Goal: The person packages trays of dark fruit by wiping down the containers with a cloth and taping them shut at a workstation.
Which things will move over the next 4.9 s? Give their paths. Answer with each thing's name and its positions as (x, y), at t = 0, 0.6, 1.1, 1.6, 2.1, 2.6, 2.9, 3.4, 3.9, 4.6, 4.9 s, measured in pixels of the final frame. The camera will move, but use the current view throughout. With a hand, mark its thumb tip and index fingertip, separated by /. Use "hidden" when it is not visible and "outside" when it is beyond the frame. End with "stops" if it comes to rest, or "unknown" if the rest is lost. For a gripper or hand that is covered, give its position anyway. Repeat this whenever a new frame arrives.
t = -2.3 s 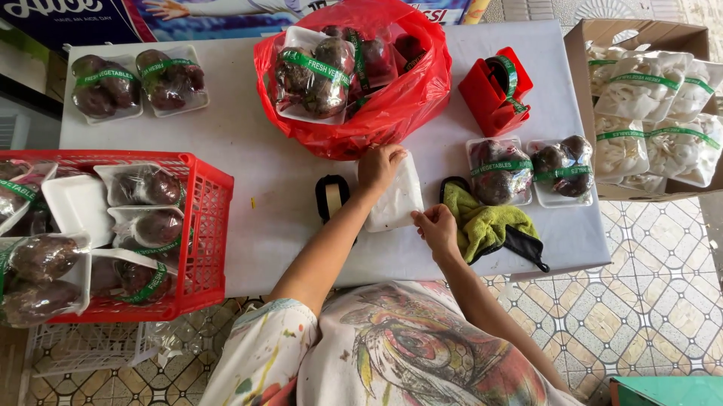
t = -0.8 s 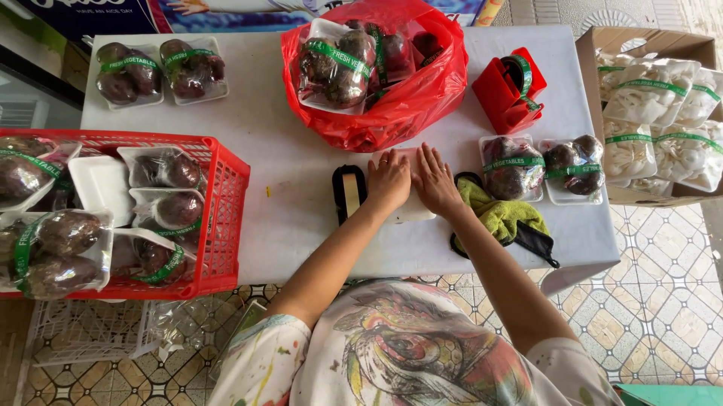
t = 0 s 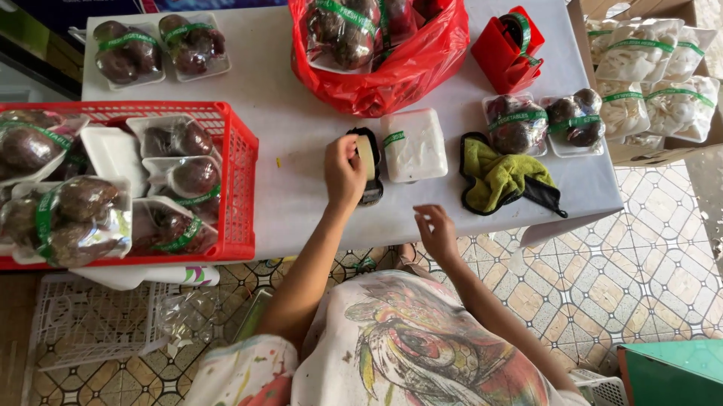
black tape dispenser: (365, 165) (362, 166) (341, 168) (337, 160) (337, 159) (330, 153) stops
left hand: (357, 160)/(355, 140) (353, 212)/(355, 197) (351, 205)/(347, 195) (350, 195)/(345, 186) (349, 193)/(343, 184) (354, 190)/(353, 193) (354, 194)/(354, 194) (385, 170)/(385, 164) (395, 102)/(397, 97) (394, 114)/(395, 111) (393, 113)/(385, 110)
right hand: (414, 214)/(412, 206) (365, 209)/(358, 208) (367, 187)/(365, 187) (349, 181)/(347, 186) (363, 255)/(363, 262) (363, 254)/(363, 259) (367, 252)/(364, 257) (391, 236)/(385, 236) (401, 167)/(413, 169) (400, 170)/(411, 174) (398, 171)/(408, 181)

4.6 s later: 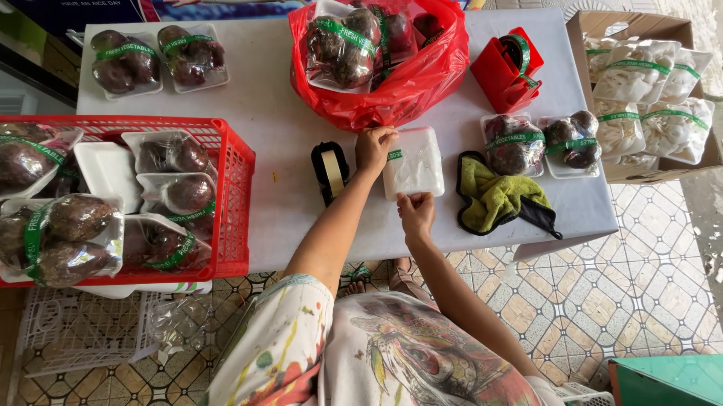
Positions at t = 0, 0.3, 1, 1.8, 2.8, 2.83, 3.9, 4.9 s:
wrapped white tray of dark fruit with green band: (413, 164) (413, 164) (413, 165) (412, 171) (414, 162) (417, 161) (442, 91) (227, 21)
left hand: (397, 135)/(398, 131) (396, 133)/(388, 130) (388, 131)/(380, 133) (395, 135)/(379, 138) (400, 156)/(382, 143) (402, 156)/(385, 142) (377, 128)/(394, 117) (206, 62)/(212, 56)
right hand: (401, 192)/(413, 196) (400, 194)/(410, 204) (389, 165)/(392, 137) (387, 208)/(394, 171) (415, 148)/(435, 132) (417, 148)/(438, 132) (462, 79)/(454, 79) (421, 83)/(413, 81)

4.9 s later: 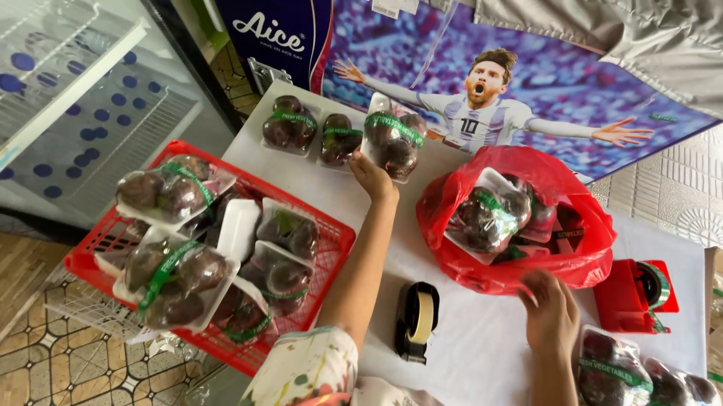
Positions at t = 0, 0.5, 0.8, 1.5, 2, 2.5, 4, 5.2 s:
wrapped white tray of dark fruit with green band: (393, 138) (402, 150) stops
wrapped white tray of dark fruit with green band: (611, 368) (611, 368) (611, 368) (611, 368) (611, 368) (611, 368) (630, 368) (602, 329)
green and dark grey cloth: outside outside outside outside outside (549, 400) outside (660, 363)
left hand: (356, 156)/(362, 149) (370, 163)/(372, 162) (372, 160)/(371, 166) (372, 175)/(374, 176) (379, 172)/(375, 174) (556, 317)/(560, 313) (649, 380)/(628, 351) (630, 329)/(583, 298)
right hand: (547, 278)/(537, 270) (561, 331)/(545, 321) (552, 326)/(536, 317) (553, 347)/(540, 338) (596, 382)/(578, 377) outside outside (675, 342)/(654, 328)

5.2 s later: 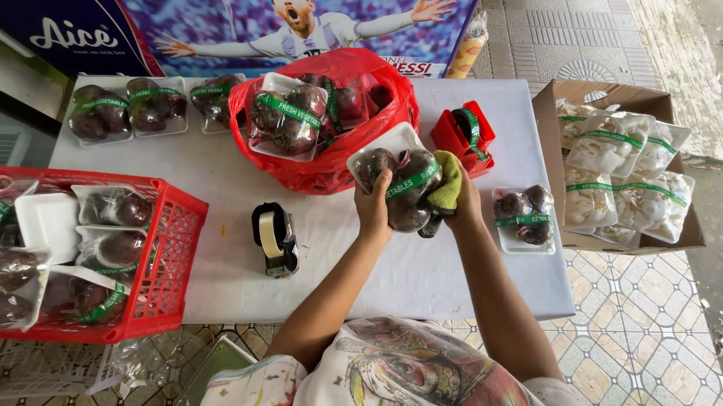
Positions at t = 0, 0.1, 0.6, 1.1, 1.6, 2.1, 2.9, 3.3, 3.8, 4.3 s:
wrapped white tray of dark fruit with green band: (395, 179) (394, 181) (394, 146) (380, 141) (372, 131) (360, 112) (363, 123) (388, 143) (420, 159) (397, 194)
green and dark grey cloth: (445, 186) (451, 188) (463, 224) (430, 155) (415, 147) (390, 132) (422, 159) (462, 136) (456, 223) (428, 166)
left hand: (395, 165)/(377, 161) (386, 163)/(375, 160) (362, 135)/(367, 129) (341, 141)/(384, 124) (328, 139)/(374, 132) (312, 138)/(353, 113) (313, 123)/(358, 106) (329, 131)/(368, 118) (394, 128)/(378, 126) (361, 141)/(410, 145)
right hand: (449, 163)/(440, 161) (449, 171)/(442, 167) (482, 192)/(486, 182) (407, 157)/(414, 134) (383, 159)/(380, 138) (360, 180)/(346, 174) (411, 185)/(420, 162) (479, 112)/(475, 105) (436, 179)/(446, 153) (423, 120)/(418, 105)

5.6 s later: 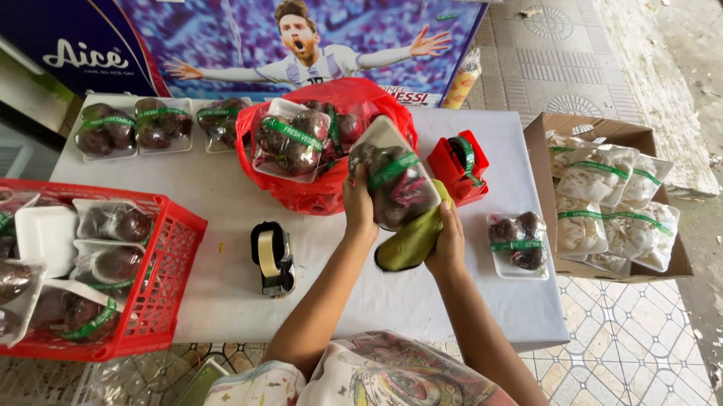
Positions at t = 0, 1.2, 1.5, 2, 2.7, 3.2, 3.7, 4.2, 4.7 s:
wrapped white tray of dark fruit with green band: (393, 175) (401, 196) (411, 213) (401, 213) (385, 250) stops
green and dark grey cloth: (413, 237) (484, 286) stops
left hand: (367, 154)/(368, 156) (362, 175)/(405, 178) (384, 169)/(411, 168) (381, 178)/(374, 177) (354, 227)/(358, 226) (348, 231)/(357, 236) (338, 276)/(341, 289) (282, 293)/(273, 280) (288, 289)/(283, 279)
right hand: (445, 195)/(437, 180) (435, 237)/(420, 241) (416, 228)/(393, 235) (420, 231)/(423, 237) (400, 264)/(414, 266) (404, 265)/(413, 267) (381, 250)/(373, 275) (285, 268)/(295, 268) (284, 282)/(285, 287)

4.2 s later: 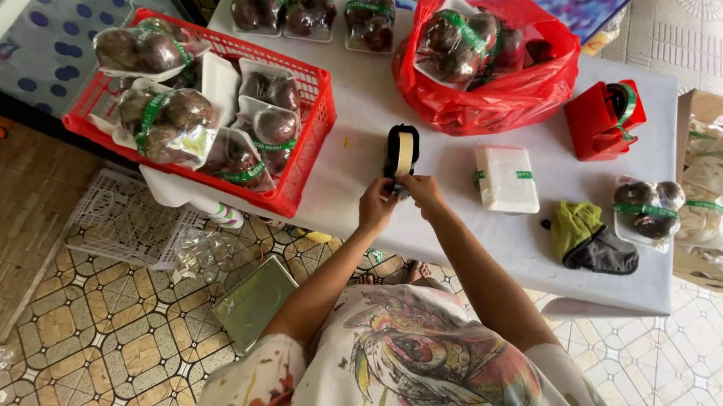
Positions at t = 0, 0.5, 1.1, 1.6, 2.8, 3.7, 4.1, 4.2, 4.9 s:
left hand: (399, 193)/(391, 179) (402, 192)/(397, 182) (400, 192)/(393, 188) (403, 195)/(402, 195) (490, 150)/(488, 148) (476, 149)/(477, 145) (491, 170)/(486, 140) (495, 181)/(488, 144) (441, 206)/(435, 205)
right hand: (399, 174)/(403, 178) (405, 183)/(402, 188) (392, 248)/(387, 254) (393, 245)/(385, 254) (501, 201)/(509, 201) (508, 209)/(509, 206) (513, 209)/(513, 203) (512, 209)/(513, 203) (445, 161)/(444, 158)

